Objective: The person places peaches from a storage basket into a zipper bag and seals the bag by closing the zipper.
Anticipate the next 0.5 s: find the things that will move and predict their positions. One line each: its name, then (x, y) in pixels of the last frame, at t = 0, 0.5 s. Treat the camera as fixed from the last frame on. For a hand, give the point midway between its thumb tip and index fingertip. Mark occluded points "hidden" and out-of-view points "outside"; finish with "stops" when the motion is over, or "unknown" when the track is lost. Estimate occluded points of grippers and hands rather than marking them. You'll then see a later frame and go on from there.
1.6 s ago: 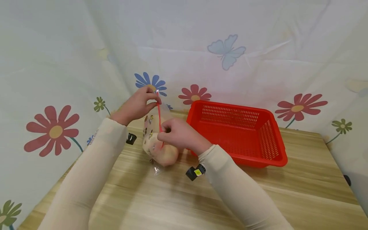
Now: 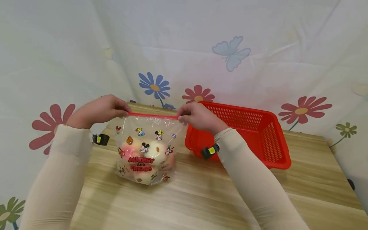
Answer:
clear Mickey-print zipper bag of peaches: (147, 151) (153, 139)
left hand: (127, 114) (142, 105)
right hand: (174, 119) (179, 111)

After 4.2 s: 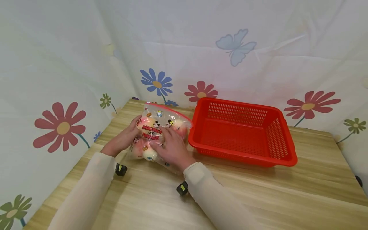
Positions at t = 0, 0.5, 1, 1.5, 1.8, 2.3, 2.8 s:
left hand: (140, 122) (143, 123) (148, 126) (158, 129) (155, 126) (156, 129) unknown
right hand: (152, 134) (153, 132) (156, 132) (159, 131) (157, 128) unknown

